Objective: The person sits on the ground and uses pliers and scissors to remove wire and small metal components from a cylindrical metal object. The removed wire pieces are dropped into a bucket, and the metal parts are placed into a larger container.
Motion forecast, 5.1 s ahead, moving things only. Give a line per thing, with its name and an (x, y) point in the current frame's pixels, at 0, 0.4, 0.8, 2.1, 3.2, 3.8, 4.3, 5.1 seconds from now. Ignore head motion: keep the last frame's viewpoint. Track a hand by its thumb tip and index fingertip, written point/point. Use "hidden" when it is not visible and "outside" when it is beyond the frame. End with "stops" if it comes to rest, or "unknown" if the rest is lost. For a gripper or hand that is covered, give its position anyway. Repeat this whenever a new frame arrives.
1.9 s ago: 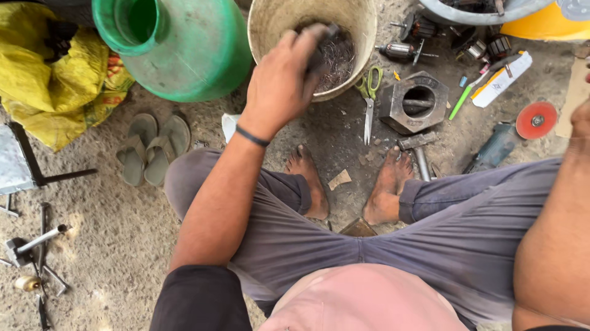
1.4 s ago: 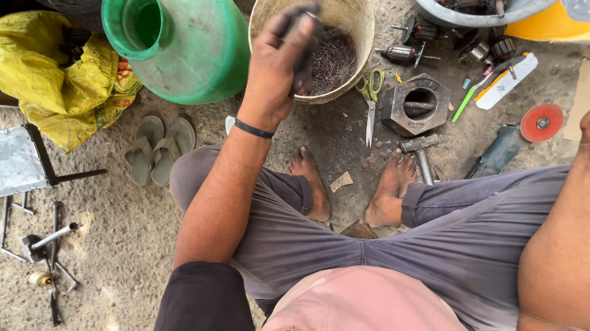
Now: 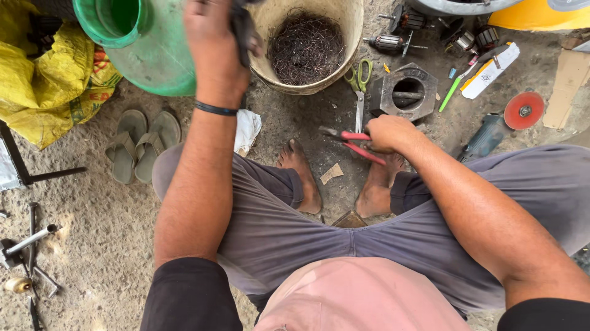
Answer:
motor armature: (242, 28) (338, 46) (347, 60) (291, 20) (252, 9) (325, 69) (369, 55) (382, 70)
red-handled pliers: (350, 141) (337, 142) stops
left hand: outside (336, 32)/(346, 15) (355, 63)/(355, 29) outside (275, 4)/outside (341, 75)/(345, 62) (355, 62)/(359, 54) (373, 87)/(386, 66)
right hand: (371, 145)/(376, 138) (359, 84)/(364, 66) (414, 50)/(410, 51) (416, 60)/(410, 59) (377, 119)/(368, 105) (403, 75)/(393, 67) (385, 62)/(384, 54) (411, 51)/(415, 49)

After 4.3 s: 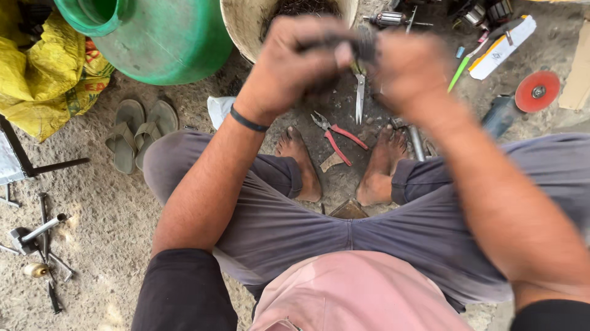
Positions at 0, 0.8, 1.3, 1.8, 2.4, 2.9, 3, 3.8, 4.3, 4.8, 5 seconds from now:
motor armature: (355, 48) (369, 62) (351, 32) (286, 38) (299, 16) (298, 11) (303, 7) (322, 43) (334, 48) (338, 48) (338, 52)
green-handled scissors: (360, 85) (360, 85) (360, 85) (360, 85) (360, 85) (333, 70) (343, 73) hidden hidden hidden hidden
left hand: (340, 55)/(344, 47) (361, 81)/(374, 58) (338, 44)/(348, 40) (268, 17)/(279, 16) (315, 44)/outside (322, 41)/outside (324, 37)/outside (351, 63)/(334, 31) (354, 68)/(347, 29) (348, 72)/(347, 27) (355, 77)/(347, 30)
right hand: (374, 54)/(371, 45) (400, 41)/(404, 38) (478, 10)/(463, 21) (370, 40)/(384, 30) (358, 116)/(361, 112) (354, 118)/(363, 113) (353, 113)/(362, 109) (415, 29)/(420, 11) (400, 48)/(399, 24) (396, 46)/(399, 25) (392, 48)/(398, 30)

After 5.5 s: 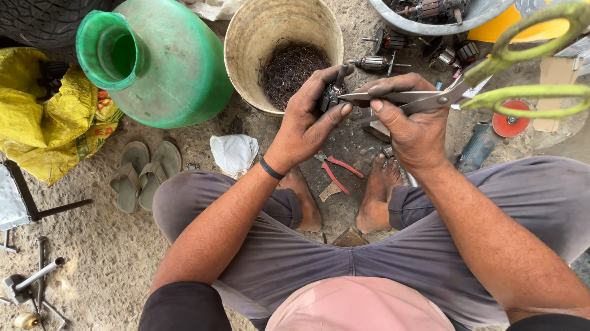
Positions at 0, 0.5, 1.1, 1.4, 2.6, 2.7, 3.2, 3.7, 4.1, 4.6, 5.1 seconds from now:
motor armature: (333, 94) (326, 92) (335, 96) (341, 97) (337, 96) (338, 96) (328, 90) (306, 76) (307, 74) (298, 69) (295, 70)
red-handled pliers: (330, 164) (330, 164) (330, 164) (330, 164) (330, 164) (330, 164) (330, 164) (327, 164) (330, 171) (376, 117) (396, 65)
green-handled scissors: (447, 97) (437, 131) (442, 93) (433, 90) (348, 129) stops
left hand: (350, 109)/(347, 69) (343, 103)/(339, 66) (352, 109)/(349, 67) (357, 116)/(357, 77) (336, 93)/(346, 80) (338, 91)/(345, 79) (330, 83)/(332, 68) (294, 61)/(313, 55) (291, 58)/(311, 55) (283, 49)/(302, 65) (284, 49)/(295, 65)
right hand: (374, 104)/(379, 93) (360, 108)/(361, 100) (379, 92)/(376, 86) (381, 92)/(374, 88) (349, 101)/(352, 94) (351, 100)/(354, 97) (344, 102)/(353, 97) (340, 172)/(341, 169) (337, 165)/(341, 164) (390, 124)/(373, 114) (385, 95)/(378, 102)

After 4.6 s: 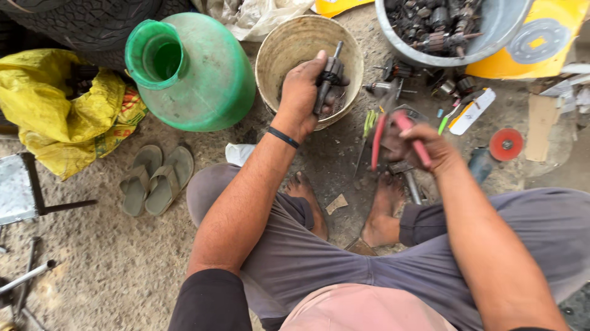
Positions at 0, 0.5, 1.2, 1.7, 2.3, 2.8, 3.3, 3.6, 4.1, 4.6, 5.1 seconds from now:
motor armature: (331, 73) (328, 73) (322, 70) (313, 59) (336, 62) (343, 70) (338, 63) (340, 64) (333, 74) (341, 85) (346, 89)
red-handled pliers: (395, 124) (426, 70) (378, 89) (367, 105) (383, 152) (362, 169) (343, 181) stops
green-handled scissors: (366, 136) (366, 136) (366, 136) (366, 136) (366, 136) (366, 136) (376, 121) (363, 122) (510, 24) (434, 52) (404, 82)
left hand: (320, 53)/(335, 69) (320, 54)/(328, 69) (319, 48)/(320, 62) (311, 43)/(315, 51) (347, 80)/(339, 41) (356, 88)/(348, 48) (358, 83)/(347, 40) (357, 82)/(350, 41) (350, 87)/(342, 55) (359, 95)/(355, 74) (369, 94)/(364, 84)
right hand: (405, 134)/(388, 125) (406, 103)/(399, 110) (372, 127)/(385, 121) (360, 144)/(372, 141) (395, 167)/(393, 164) (377, 182)/(375, 177) (355, 157)/(365, 157) (355, 153)/(362, 148) (478, 73)/(485, 60) (378, 123)/(379, 109) (369, 126)/(366, 118)

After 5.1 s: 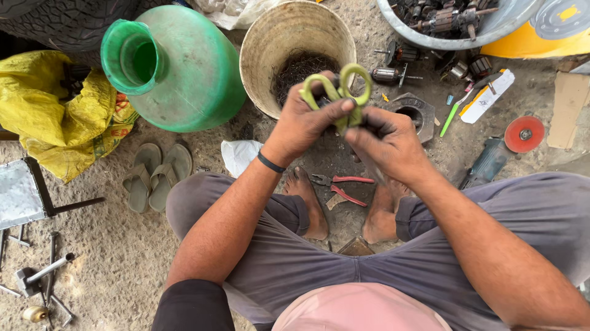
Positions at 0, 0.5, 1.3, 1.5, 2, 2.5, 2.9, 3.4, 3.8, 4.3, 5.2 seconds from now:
motor armature: (324, 99) (316, 94) (337, 104) (334, 103) (334, 101) (337, 103) (337, 105) (336, 105) (337, 106) (333, 99) (324, 85)
green-handled scissors: (350, 124) (350, 131) (437, 95) (426, 103) (414, 113) (417, 113) (418, 105) (422, 99) (418, 94) (453, 66) (355, 130)
left hand: (349, 105)/(344, 93) (341, 101)/(338, 83) (357, 117)/(354, 92) (355, 112)/(351, 86) (354, 110)/(347, 81) (356, 111)/(346, 83) (356, 111)/(351, 87) (355, 113)/(349, 87) (359, 120)/(348, 87) (333, 96)/(342, 79) (309, 74)/(326, 67)
right hand: (352, 137)/(350, 127) (340, 146)/(337, 139) (403, 102)/(407, 92) (399, 105)/(407, 96) (399, 105)/(406, 95) (401, 101)/(407, 93) (399, 98)/(405, 90) (394, 97)/(400, 89) (391, 96)/(396, 90) (428, 64)/(430, 63) (329, 193)/(340, 178)

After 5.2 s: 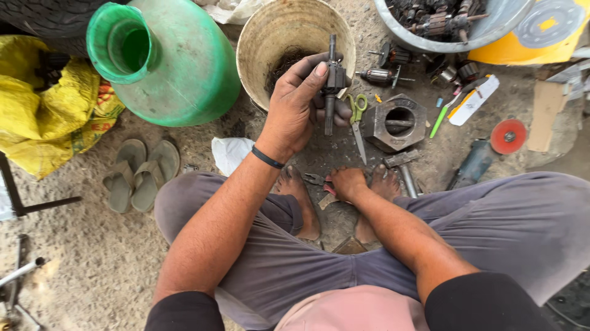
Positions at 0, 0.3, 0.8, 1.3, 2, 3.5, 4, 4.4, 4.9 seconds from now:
motor armature: (333, 78) (331, 74) (322, 71) (332, 78) (328, 84) (337, 85) (322, 77) (265, 56) (301, 57)
red-handled pliers: (325, 184) (329, 188) (367, 144) (377, 106) (373, 107) (443, 81) (439, 95) (428, 104) (487, 70)
left hand: (320, 66)/(335, 60) (316, 61)/(331, 61) (315, 60)/(324, 55) (325, 65)/(334, 63) (322, 67)/(333, 67) (347, 86)/(349, 63) (341, 81)/(321, 61) (236, 37)/(257, 37) (274, 47)/(301, 38)
right hand: (325, 189)/(336, 174) (330, 190)/(340, 187) (370, 162)/(379, 151) (373, 135)/(373, 119) (374, 134)/(379, 113) (420, 110)/(443, 114) (414, 121)/(435, 118) (411, 129)/(429, 116) (457, 99)/(477, 101)

